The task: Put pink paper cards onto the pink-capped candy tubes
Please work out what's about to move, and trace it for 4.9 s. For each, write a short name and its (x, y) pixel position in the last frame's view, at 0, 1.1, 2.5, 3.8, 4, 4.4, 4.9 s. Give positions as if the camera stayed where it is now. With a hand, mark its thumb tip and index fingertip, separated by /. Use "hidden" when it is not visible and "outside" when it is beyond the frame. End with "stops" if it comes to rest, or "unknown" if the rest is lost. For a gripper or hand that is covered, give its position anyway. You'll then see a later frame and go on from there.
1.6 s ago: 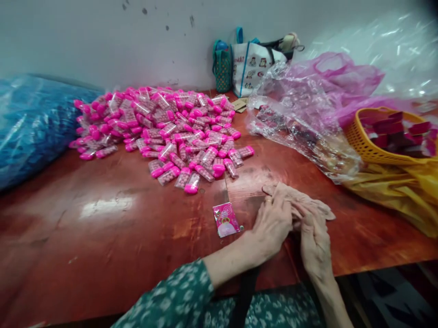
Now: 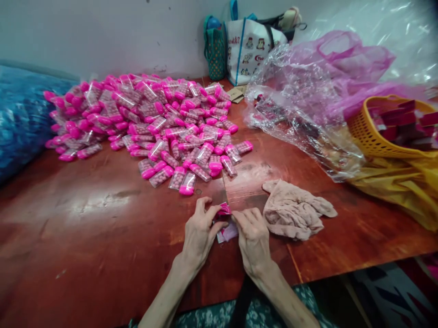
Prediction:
pink printed card: (224, 215) (215, 216) (186, 210) (168, 201) (169, 201) (170, 202) (175, 201)
left hand: (223, 219)/(222, 207) (222, 207)/(219, 208) (189, 202)/(191, 200) (167, 195)/(165, 197) (168, 195)/(166, 197) (170, 196)/(166, 198) (176, 196)/(173, 197)
right hand: (236, 216)/(228, 220) (221, 210)/(223, 228) (199, 208)/(200, 218) (200, 205)/(191, 211) (204, 205)/(193, 210) (200, 208)/(188, 217) (203, 209)/(194, 210)

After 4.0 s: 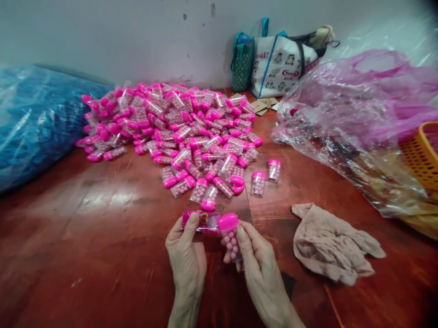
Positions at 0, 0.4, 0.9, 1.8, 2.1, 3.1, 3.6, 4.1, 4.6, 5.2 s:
pink printed card: (202, 221) (202, 222) (207, 221) (211, 223) (213, 225) (213, 217) (210, 217) (216, 215) (216, 219) (213, 214)
left hand: (199, 213)/(196, 214) (200, 214)/(195, 215) (207, 215)/(202, 214) (206, 213)/(209, 213) (206, 214)/(213, 212) (220, 224)/(231, 219) (228, 225)/(231, 218) (228, 224)/(238, 218) (218, 217)/(230, 215) (211, 219)/(228, 214)
right hand: (238, 229)/(224, 232) (233, 232)/(219, 241) (236, 233)/(223, 232) (239, 234)/(225, 232) (239, 238)/(227, 227) (232, 244)/(224, 238) (233, 255)/(234, 225) (235, 239)/(228, 231) (228, 248)/(220, 243) (222, 243)/(217, 247)

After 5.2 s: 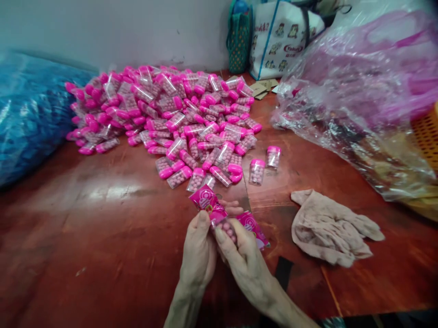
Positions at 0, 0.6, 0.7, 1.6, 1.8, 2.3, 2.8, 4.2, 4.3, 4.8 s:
beige cloth: (330, 229) (330, 229) (330, 229) (330, 229) (330, 229) (330, 229) (330, 229) (335, 221) (346, 217) (338, 220)
pink printed card: (208, 204) (209, 220) (221, 217) (244, 218) (246, 217) (247, 222) (219, 224) hidden hidden hidden
pink-capped candy tube: (224, 227) (228, 248) (234, 245) (241, 252) (241, 248) (245, 247) (224, 242) hidden hidden hidden
left hand: (205, 209)/(224, 204) (219, 242)/(237, 228) (224, 244)/(237, 230) (235, 241)/(237, 237) (242, 248)/(231, 233) (220, 239)/(229, 222) (214, 224)/(225, 229) (270, 233)/(270, 212) (319, 235)/(324, 224) (241, 217)/(241, 211)
right hand: (217, 232)/(213, 237) (225, 258)/(213, 261) (232, 256)/(224, 254) (247, 236)/(237, 228) (242, 233)/(233, 239) (245, 232)/(236, 232) (221, 255)/(220, 263) (337, 228)/(332, 233) (347, 233)/(335, 230) (303, 221)/(305, 214)

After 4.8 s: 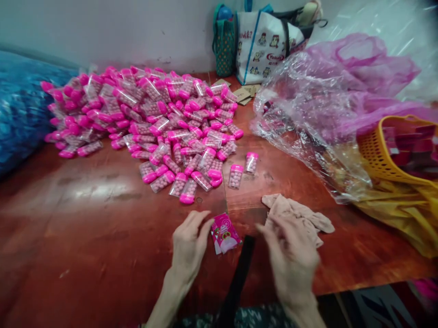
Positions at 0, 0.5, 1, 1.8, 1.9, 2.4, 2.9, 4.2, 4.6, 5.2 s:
pink printed card: (224, 233) (221, 227) (231, 227) (214, 219) (215, 218) (208, 210) (208, 205) (197, 202) (182, 198) (184, 195)
pink-capped candy tube: (235, 177) (235, 177) (235, 177) (235, 177) (235, 177) (235, 177) (235, 177) (235, 177) (235, 174) (215, 210)
left hand: (215, 220)/(216, 215) (217, 230)/(214, 219) (221, 230)/(218, 219) (213, 208)/(212, 210) (213, 208)/(213, 211) (208, 199)/(206, 203) (201, 200)/(191, 195) (195, 200)/(198, 200) (169, 191)/(171, 190) (173, 190)/(178, 188)
right hand: (265, 224)/(268, 217) (235, 226)/(229, 235) (247, 221)/(241, 234) (218, 215)/(217, 230) (220, 213)/(220, 230) (212, 207)/(216, 225) (211, 207)/(210, 214) (206, 213)/(201, 216) (230, 176)/(238, 164) (208, 218)/(208, 197)

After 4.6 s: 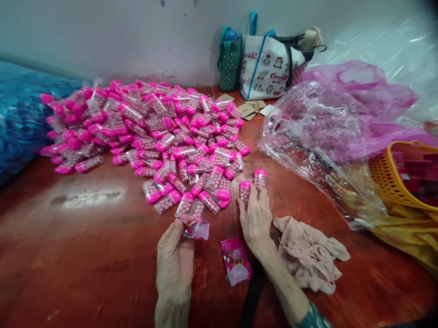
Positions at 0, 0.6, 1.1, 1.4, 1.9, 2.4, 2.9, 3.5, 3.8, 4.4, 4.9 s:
pink printed card: (195, 228) (199, 226) (201, 219) (203, 213) (201, 215) (204, 210) (209, 211) (220, 211) (218, 215) (209, 228) (213, 225)
pink-capped candy tube: (244, 193) (229, 238) (227, 238) (225, 237) (223, 240) (219, 239) (220, 235) (227, 237) (228, 240) (223, 251) (226, 249)
left hand: (180, 219)/(182, 217) (186, 219)/(190, 216) (189, 220)/(190, 210) (209, 222)/(211, 220) (204, 227)/(215, 218) (201, 222)/(217, 215) (218, 225)/(219, 215) (224, 224)/(230, 216) (222, 228)/(228, 220) (216, 245)/(221, 234) (219, 246)/(223, 247)
right hand: (241, 198)/(249, 184) (226, 253)/(223, 226) (227, 252)/(223, 225) (225, 250)/(223, 221) (224, 255)/(222, 224) (223, 254)/(227, 222) (223, 249)/(225, 220) (225, 250)/(227, 224) (225, 250)/(228, 230) (219, 267)/(222, 247) (222, 264)/(225, 247)

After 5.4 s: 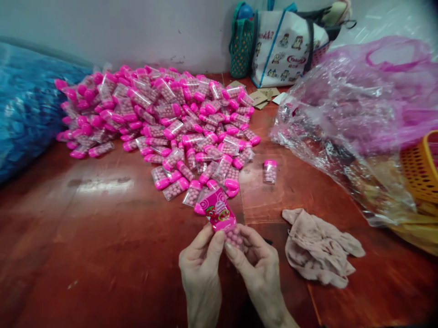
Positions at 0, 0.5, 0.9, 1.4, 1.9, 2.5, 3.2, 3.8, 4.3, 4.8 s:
pink printed card: (218, 211) (219, 211) (217, 210) (213, 210) (215, 214) (222, 219) (225, 219) (154, 254) (139, 264) (123, 275)
pink-capped candy tube: (231, 234) (231, 234) (228, 232) (226, 230) (234, 233) (236, 238) (234, 231) (165, 256) (145, 269) (122, 284)
left hand: (223, 234)/(221, 224) (225, 226)/(228, 213) (215, 225)/(222, 215) (210, 225)/(222, 213) (225, 227)/(234, 219) (230, 232)/(243, 230) (235, 233)/(245, 228) (180, 261)/(178, 253) unknown
right hand: (228, 245)/(228, 230) (225, 248)/(226, 233) (228, 243)/(227, 230) (226, 246)/(226, 231) (232, 243)/(225, 249) (232, 245)/(222, 245) (233, 239)/(227, 263) (224, 256)/(219, 267) (262, 227)/(259, 225) (247, 233)/(249, 239)

